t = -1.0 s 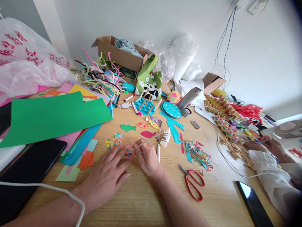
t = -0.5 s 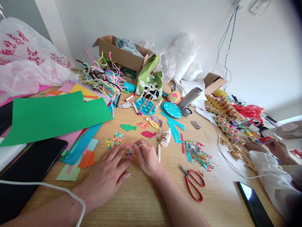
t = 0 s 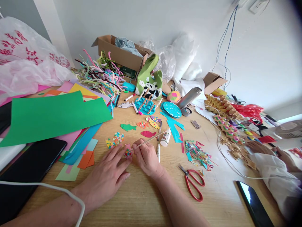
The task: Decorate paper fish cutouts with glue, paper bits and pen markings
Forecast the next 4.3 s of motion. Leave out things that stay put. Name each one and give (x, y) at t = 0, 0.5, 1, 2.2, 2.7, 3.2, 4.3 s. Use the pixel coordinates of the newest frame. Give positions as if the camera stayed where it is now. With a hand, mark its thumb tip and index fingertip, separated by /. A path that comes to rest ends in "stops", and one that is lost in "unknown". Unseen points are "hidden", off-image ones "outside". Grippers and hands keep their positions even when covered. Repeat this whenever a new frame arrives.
wooden stick: (149, 139) (147, 141) (144, 142) (151, 140) (157, 142) (141, 161) (149, 160)
right hand: (133, 145)/(134, 153) (133, 146)/(133, 154) (131, 146)/(132, 155) (137, 144)/(136, 153) (139, 144)/(137, 153) (134, 146)/(129, 145) (140, 149)/(136, 154)

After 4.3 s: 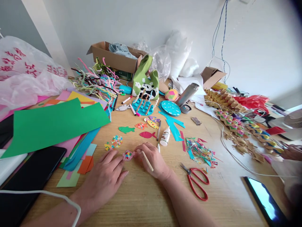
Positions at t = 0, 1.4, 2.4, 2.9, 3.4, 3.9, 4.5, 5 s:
wooden stick: (147, 161) (149, 166) (141, 161) (144, 169) (137, 177) (137, 176) (139, 172) (138, 173)
pink paper fish with confetti: (128, 156) (128, 155) (128, 154) (124, 162) (122, 166) (123, 165) (122, 161) (120, 162)
left hand: (126, 169)/(127, 161) (126, 169)/(128, 158) (123, 164)/(126, 149) (120, 161)/(122, 147) (126, 166)/(126, 151) (125, 165)/(125, 149) (123, 158)/(120, 144) (124, 159)/(122, 144)
right hand: (138, 150)/(135, 156) (138, 149)/(132, 151) (135, 153)/(135, 146) (130, 160)/(132, 149) (122, 166)/(126, 156) (123, 164)/(127, 155) (126, 159)/(130, 150) (126, 161)/(128, 152)

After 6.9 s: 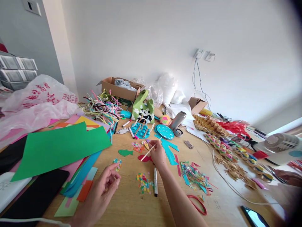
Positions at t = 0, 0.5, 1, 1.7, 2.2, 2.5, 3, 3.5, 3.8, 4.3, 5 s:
wooden stick: (150, 150) (163, 184) (176, 184) (173, 183) (172, 182) (170, 180) (160, 176) stops
green paper fish: (125, 153) (125, 153) (125, 153) (125, 153) (125, 153) (125, 153) (125, 153) (125, 153) (125, 153) (126, 174) (128, 189)
left hand: (118, 177)/(119, 167) (121, 186)/(125, 174) (124, 194)/(129, 187) (124, 194)/(127, 185) (124, 192)/(128, 184) (124, 191)/(128, 182) (123, 192)/(129, 185) (127, 201)/(130, 203) (126, 201)/(130, 203) (123, 199)/(131, 195) (125, 200)/(129, 199)
right hand: (149, 144)/(150, 144) (161, 171)/(157, 167) (173, 170)/(168, 166) (173, 174)/(165, 165) (173, 172)/(165, 164) (172, 171)/(165, 165) (171, 171)/(166, 163) (134, 160)/(130, 157) (131, 153)/(131, 149) (136, 173)/(136, 174) (147, 170)/(139, 163)

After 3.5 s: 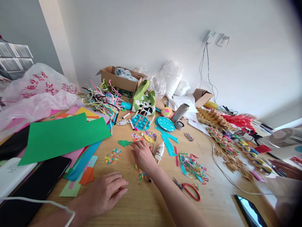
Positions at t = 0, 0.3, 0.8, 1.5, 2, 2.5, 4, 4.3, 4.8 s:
green paper fish: (124, 143) (124, 143) (124, 163) (125, 177) (125, 178) (130, 178) stops
red paper fish: (144, 149) (144, 149) (144, 149) (140, 150) (128, 154) (126, 156) (129, 156) stops
left hand: (124, 186)/(128, 189) (124, 186)/(128, 188) (120, 185)/(128, 182) (122, 186)/(126, 185) (124, 194)/(122, 196) (124, 183)/(127, 176) (126, 179)/(130, 162) (125, 177)/(129, 162) (125, 176)/(128, 162)
right hand: (133, 150)/(129, 147) (130, 144)/(131, 140) (134, 162)/(134, 163) (146, 159)/(138, 153) (136, 162)/(130, 159) (135, 162)/(130, 158) (185, 187)/(184, 187) (185, 187)/(182, 190) (183, 188)/(182, 187)

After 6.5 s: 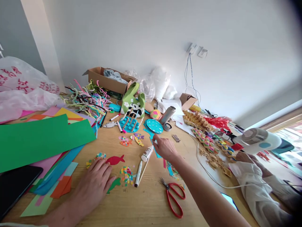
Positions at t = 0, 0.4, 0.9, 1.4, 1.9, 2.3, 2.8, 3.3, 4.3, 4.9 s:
white glue bottle: (148, 153) (147, 151) (148, 144) stops
white marker with green tip: (138, 173) (138, 173) (138, 173) (135, 176) (105, 174) (104, 168) (110, 194) (91, 175) (111, 184) (110, 183)
slim pen with dark end: hidden hidden hidden (141, 156) (138, 161) (147, 152) (156, 142) (165, 132) hidden hidden
left hand: (114, 175)/(113, 169) (114, 175)/(113, 169) (113, 176)/(112, 170) (112, 176)/(113, 169) (113, 178)/(114, 179) (110, 175)/(113, 175) (110, 198)/(120, 189) (99, 180)/(103, 175) (111, 193)/(115, 186) (112, 191)/(116, 185)
right hand: (153, 142)/(153, 141) (144, 153)/(146, 156) (146, 151)/(147, 151) (139, 161)/(140, 170) (125, 157)/(124, 170) (129, 133)/(126, 133) (121, 130)/(121, 134) (153, 131)/(152, 134) (148, 146)/(151, 143) (140, 140)/(138, 139)

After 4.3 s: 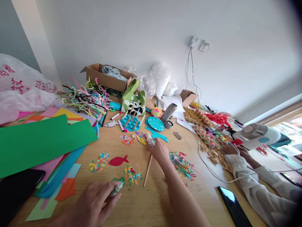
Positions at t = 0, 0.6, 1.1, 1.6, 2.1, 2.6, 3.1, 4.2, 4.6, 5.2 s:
white marker with green tip: (118, 189) (119, 188) (122, 192) (117, 190) (112, 188) (99, 164) (96, 189) (104, 215) (108, 208) (105, 185)
slim pen with dark end: hidden hidden hidden hidden hidden (134, 166) (149, 169) (145, 208) (148, 202) (136, 177)
white marker with pink tip: (121, 125) (121, 125) (121, 125) (119, 124) (120, 124) (111, 157) (113, 187) (120, 222) (123, 216) (112, 197)
pink marker cap: (126, 131) (126, 131) (123, 130) (120, 129) (123, 126) (117, 168) (131, 174) (126, 217) (130, 211) (121, 190)
right hand: (150, 145)/(153, 141) (142, 139)/(141, 138) (129, 133)/(128, 132) (121, 131)/(121, 129) (123, 129)/(123, 128) (114, 171)/(119, 171) (134, 170)/(132, 169) (126, 213)/(130, 219) (126, 210)/(133, 213) (118, 187)/(124, 194)

